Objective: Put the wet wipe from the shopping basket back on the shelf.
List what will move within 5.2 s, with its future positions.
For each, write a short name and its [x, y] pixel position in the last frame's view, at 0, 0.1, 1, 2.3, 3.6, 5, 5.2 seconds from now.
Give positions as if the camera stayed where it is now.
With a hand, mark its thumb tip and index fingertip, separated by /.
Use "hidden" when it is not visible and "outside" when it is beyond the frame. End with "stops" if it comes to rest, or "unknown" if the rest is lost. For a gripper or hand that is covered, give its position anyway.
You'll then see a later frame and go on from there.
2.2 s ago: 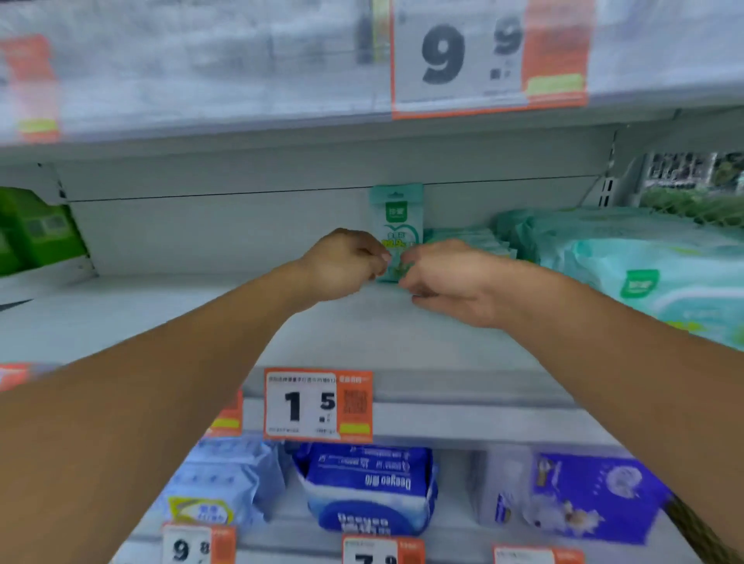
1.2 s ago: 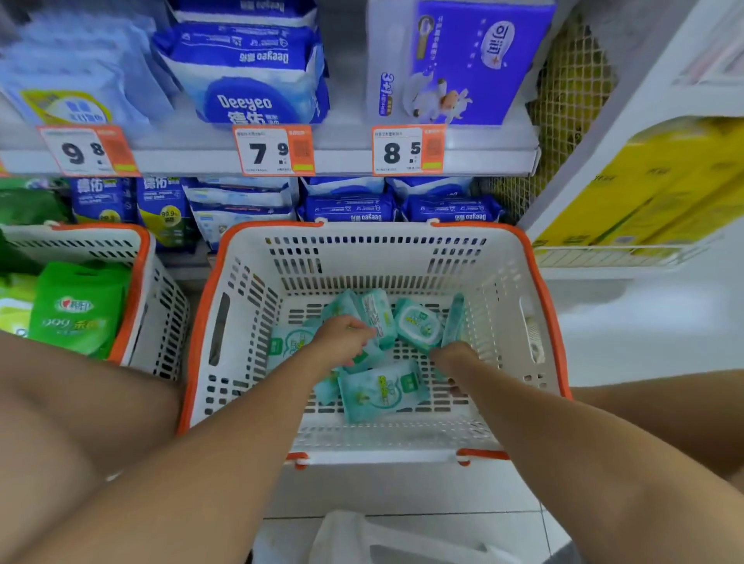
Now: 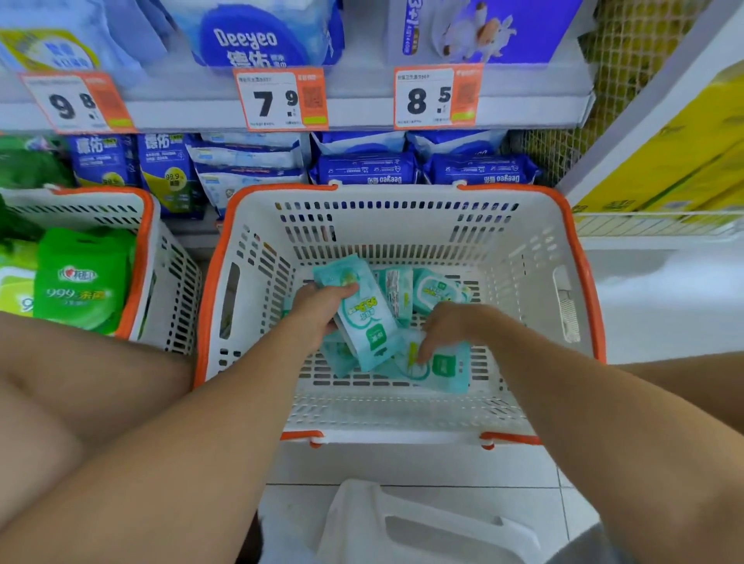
slim teal wet wipe pack: [428, 361] [446, 315] outside outside outside stops
small teal wipe pack with white lid: [439, 291] hidden hidden hidden hidden [450, 283] [440, 261]
left hand: [359, 288]/[350, 288] [355, 272]/[351, 272] outside outside outside [340, 352]/[323, 305] [360, 344]/[343, 320]
right hand: [416, 366]/[427, 345] [445, 321]/[447, 308] unknown

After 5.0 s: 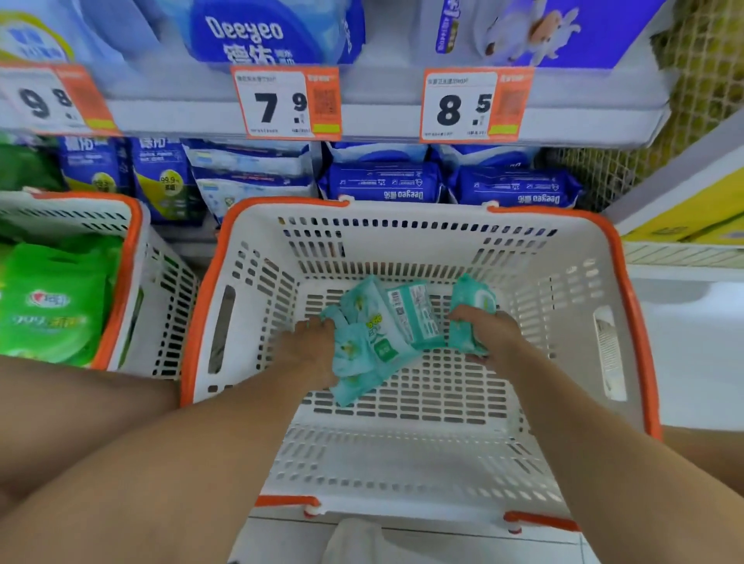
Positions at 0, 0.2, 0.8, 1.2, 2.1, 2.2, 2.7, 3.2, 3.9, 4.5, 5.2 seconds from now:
small teal wipe pack with white lid: [471, 312] [462, 290] [492, 324] [445, 308] [356, 272] [368, 229] hidden hidden hidden hidden outside
small teal wipe pack with white lid: hidden hidden hidden hidden [448, 234] [461, 159] hidden hidden hidden hidden hidden
slim teal wet wipe pack: [349, 345] [349, 336] [333, 328] [346, 318] [333, 318] stops
left hand: [344, 380]/[328, 325] [366, 375]/[349, 344] [348, 347]/[326, 323] [354, 287]/[332, 263] [349, 245]/[340, 248] [355, 205]/[356, 210] unknown
right hand: [447, 314]/[464, 323] [442, 299]/[455, 291] [474, 344]/[508, 323] [448, 305]/[448, 291] [484, 228]/[472, 196] [506, 157]/[499, 131] unknown

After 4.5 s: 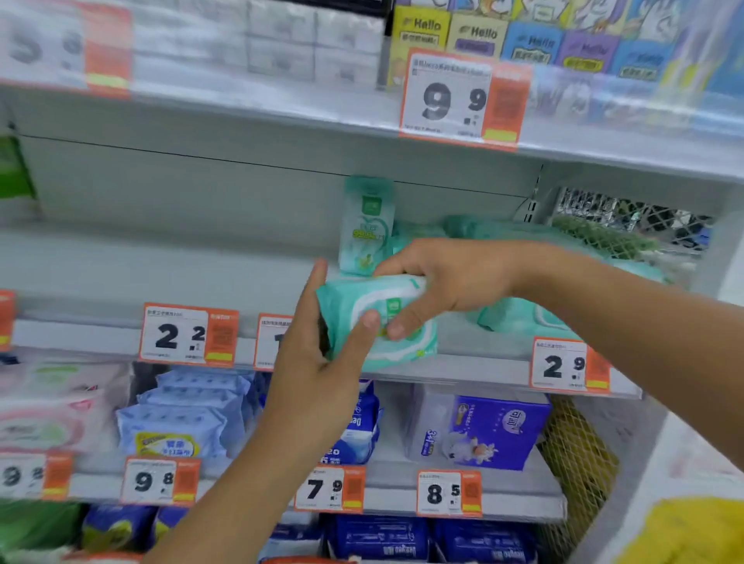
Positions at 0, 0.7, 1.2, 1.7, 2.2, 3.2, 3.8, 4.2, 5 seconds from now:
small teal wipe pack with white lid: [379, 322] [423, 294] [440, 284] [449, 290] stops
slim teal wet wipe pack: outside outside outside outside outside outside outside outside [471, 397]
slim teal wet wipe pack: outside outside outside outside outside outside outside outside [500, 404]
slim teal wet wipe pack: outside outside outside outside outside outside outside outside [581, 477]
left hand: [378, 310]/[335, 250] [366, 380]/[342, 327] [368, 384]/[350, 321] [395, 545]/[383, 525] outside outside outside outside [483, 385]/[448, 359]
right hand: [387, 336]/[384, 321] [357, 291]/[392, 266] [442, 310]/[428, 251] [419, 467]/[429, 497] outside outside outside outside [504, 478]/[473, 420]

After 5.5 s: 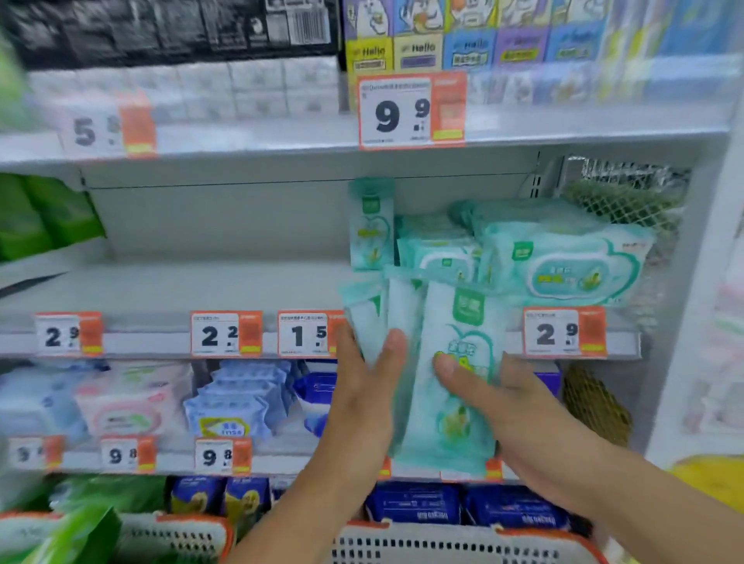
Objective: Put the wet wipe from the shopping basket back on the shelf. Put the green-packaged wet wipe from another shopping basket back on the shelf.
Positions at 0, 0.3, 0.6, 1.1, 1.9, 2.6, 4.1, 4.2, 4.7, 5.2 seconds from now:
slim teal wet wipe pack: [402, 320] [363, 224] hidden hidden hidden hidden hidden hidden hidden hidden
slim teal wet wipe pack: [456, 374] [381, 313] [369, 233] [369, 233] [371, 235] [356, 260] hidden hidden hidden hidden
white shopping basket with orange rim: [459, 547] [459, 547] [459, 547] [459, 547] [459, 547] [459, 547] outside outside outside outside
white shopping basket with orange rim: [110, 541] [110, 541] [110, 541] [110, 541] [110, 541] [110, 541] outside outside outside outside
left hand: [412, 334]/[382, 306] [411, 351]/[386, 274] [382, 257]/[382, 226] [386, 259]/[380, 240] [366, 249]/[335, 221] [265, 423]/[259, 427] outside outside outside outside
right hand: [437, 366]/[412, 337] [410, 308]/[418, 246] [375, 259]/[377, 235] [372, 246]/[382, 196] [376, 247]/[391, 201] [282, 445]/[280, 439] outside outside outside outside

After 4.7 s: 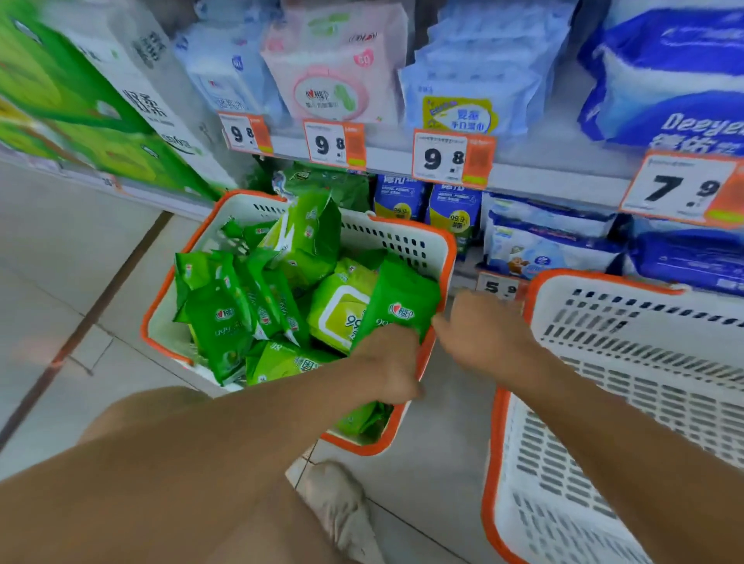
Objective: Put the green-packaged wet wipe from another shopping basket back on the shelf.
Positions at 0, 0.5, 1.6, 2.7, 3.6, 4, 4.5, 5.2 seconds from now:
white shopping basket with orange rim: [302, 316] [285, 324] [334, 375] stops
large lime-green wipe pack with white lid: [302, 238] [302, 238] [302, 238] [302, 238] [375, 272] [355, 254] outside outside
left hand: [417, 389]/[399, 373] [431, 387]/[404, 375] [313, 353]/[291, 283] [401, 406]/[417, 334] [360, 302]/[342, 279] [332, 290]/[316, 273] outside outside
right hand: [443, 318]/[463, 329] [440, 312]/[432, 308] [423, 343]/[452, 271] [621, 438]/[680, 347] [336, 273]/[386, 264] [313, 282]/[372, 243] outside outside

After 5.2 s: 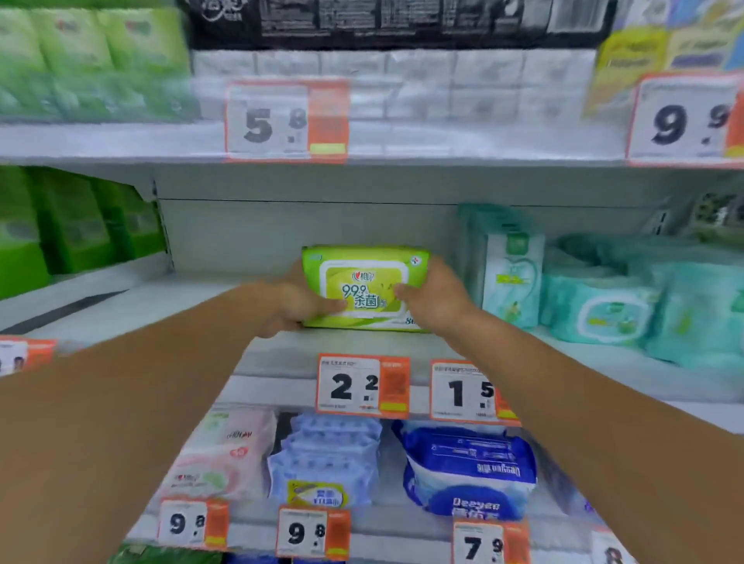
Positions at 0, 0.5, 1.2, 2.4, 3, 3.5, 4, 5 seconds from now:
large lime-green wipe pack with white lid: [365, 288] [406, 268] [399, 258] hidden hidden hidden [403, 254] [403, 254]
large lime-green wipe pack with white lid: hidden hidden hidden outside outside outside outside [417, 273]
left hand: [352, 304]/[340, 279] [370, 303]/[351, 284] [363, 315]/[335, 295] outside outside outside outside [391, 297]/[378, 273]
right hand: [395, 285]/[412, 273] [396, 275]/[385, 238] [405, 269]/[401, 231] outside outside outside outside/[272, 509] [382, 291]/[378, 243]

